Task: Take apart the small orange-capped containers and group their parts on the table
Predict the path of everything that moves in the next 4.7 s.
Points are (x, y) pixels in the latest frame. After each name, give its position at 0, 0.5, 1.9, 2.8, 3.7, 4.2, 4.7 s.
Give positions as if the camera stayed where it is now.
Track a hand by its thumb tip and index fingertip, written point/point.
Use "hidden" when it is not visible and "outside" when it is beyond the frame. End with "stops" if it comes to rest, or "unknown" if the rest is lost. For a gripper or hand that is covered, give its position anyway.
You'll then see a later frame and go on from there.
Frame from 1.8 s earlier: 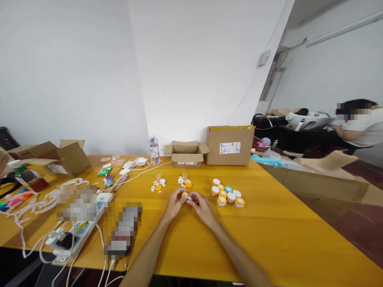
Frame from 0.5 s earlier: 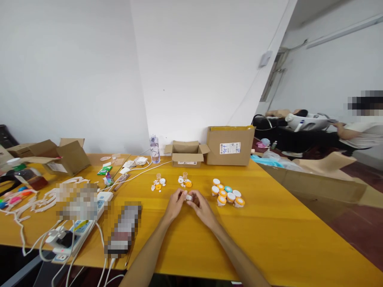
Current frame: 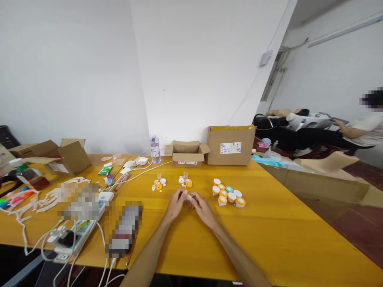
small orange-capped container: (186, 195) (187, 196) (179, 192) (181, 192) (185, 196) stops
small clear plastic cup: (190, 198) (190, 198) (198, 183) (198, 177) stops
cluster of small capped containers: (228, 193) (228, 193) (228, 193) (234, 196) (236, 198) stops
left hand: (186, 191)/(187, 197) (187, 191)/(187, 198) (183, 189)/(182, 191) (187, 194)/(182, 192) (190, 200)/(186, 194) (189, 201)/(188, 196) (189, 201)/(190, 196)
right hand: (188, 199)/(187, 198) (188, 200)/(187, 197) (197, 183)/(197, 181) (211, 185)/(212, 182) (197, 192)/(195, 187) (183, 198)/(186, 198) (184, 196)/(186, 196)

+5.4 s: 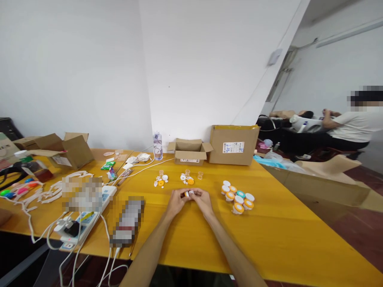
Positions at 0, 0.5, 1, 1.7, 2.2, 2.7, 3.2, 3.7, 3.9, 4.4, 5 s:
right hand: (187, 193)/(188, 192) (188, 193)/(188, 192) (191, 189)/(192, 187) (187, 191)/(188, 193) (189, 191)/(187, 195) (192, 188)/(191, 197) (192, 188)/(192, 198) (192, 189)/(191, 199) (192, 189)/(191, 199) (193, 187)/(193, 197) (194, 187)/(191, 190)

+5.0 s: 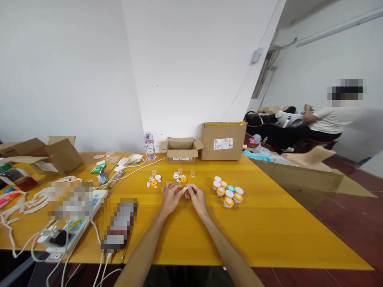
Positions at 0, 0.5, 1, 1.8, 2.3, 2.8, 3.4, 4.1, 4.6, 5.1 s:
white plastic inner mechanism: (184, 189) (183, 190) (184, 191) hidden hidden hidden hidden (201, 177) stops
left hand: (182, 190)/(184, 188) (184, 193)/(185, 190) (184, 193)/(186, 190) (175, 185)/(178, 183) (174, 185)/(175, 186) (174, 185)/(176, 186) (174, 185)/(176, 187) (172, 184)/(173, 181) (160, 185)/(161, 179) (163, 179)/(161, 173)
right hand: (186, 185)/(183, 188) (184, 187)/(183, 193) (186, 185)/(187, 196) (182, 198)/(177, 193) (191, 192)/(186, 193) (191, 177)/(191, 171) (191, 171)/(189, 168) (175, 183)/(179, 170) (170, 178)/(174, 167) (170, 178)/(170, 170)

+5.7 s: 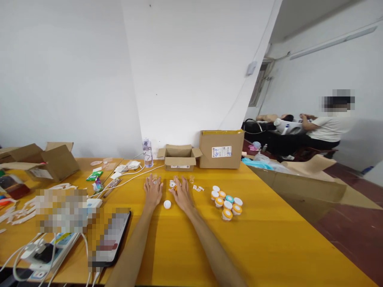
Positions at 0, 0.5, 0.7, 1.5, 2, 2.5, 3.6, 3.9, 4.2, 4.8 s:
small orange-capped container: (167, 205) (167, 205) (167, 205) (167, 205) (173, 208) (173, 206) (175, 210) stops
round white lid: (167, 204) (167, 204) (167, 204) (168, 204) (174, 206) (174, 205) (174, 201) stops
left hand: (161, 184)/(161, 178) (159, 189)/(161, 184) (162, 195)/(165, 193) (167, 208)/(169, 205) (172, 211)/(176, 207) (173, 211)/(177, 202) (175, 213)/(175, 210) (179, 216)/(176, 212) (180, 215)/(177, 214) (177, 214)/(175, 214)
right hand: (171, 189)/(173, 177) (183, 196)/(191, 189) (183, 192)/(191, 186) (182, 197)/(180, 188) (175, 208)/(170, 208) (174, 207)/(171, 208) (180, 202)/(172, 204) (179, 206)/(175, 209) (178, 211)/(176, 214) (180, 210)/(178, 213)

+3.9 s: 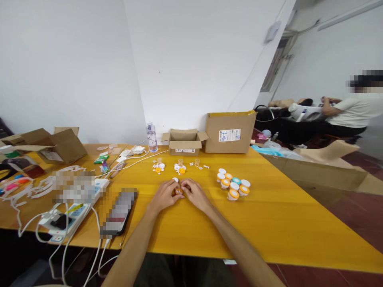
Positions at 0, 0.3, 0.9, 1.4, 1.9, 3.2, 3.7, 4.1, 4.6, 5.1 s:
left hand: (183, 196)/(180, 193) (183, 195)/(181, 195) (180, 194)/(179, 194) (180, 195)/(179, 194) (180, 195)/(178, 194) (178, 189)/(182, 192) (179, 190)/(179, 193) (180, 192)/(179, 193) (181, 187)/(180, 190) (180, 187)/(183, 184)
right hand: (183, 187)/(179, 190) (182, 192)/(180, 194) (184, 191)/(182, 194) (191, 183)/(189, 185) (194, 185)/(191, 184) (199, 185)/(197, 186) (190, 184)/(186, 185) (182, 192)/(177, 188) (180, 189)/(178, 189) (190, 185)/(188, 187)

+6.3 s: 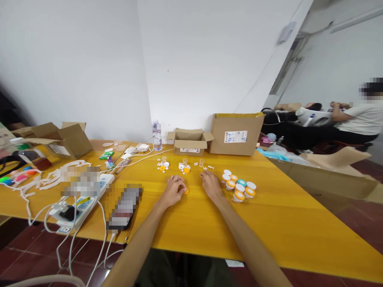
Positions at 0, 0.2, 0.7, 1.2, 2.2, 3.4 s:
small orange-capped container: (186, 191) (185, 189) (185, 184) (186, 185) (186, 187) (195, 182)
left hand: (184, 189)/(185, 191) (183, 189)/(185, 190) (183, 183)/(184, 185) (183, 185)/(184, 187) (179, 181)/(180, 183) (180, 181)/(182, 183)
right hand: (204, 177)/(197, 178) (204, 175)/(197, 176) (181, 187)/(180, 183) (183, 190)/(181, 187) (184, 191)/(183, 187) (194, 183)/(191, 181)

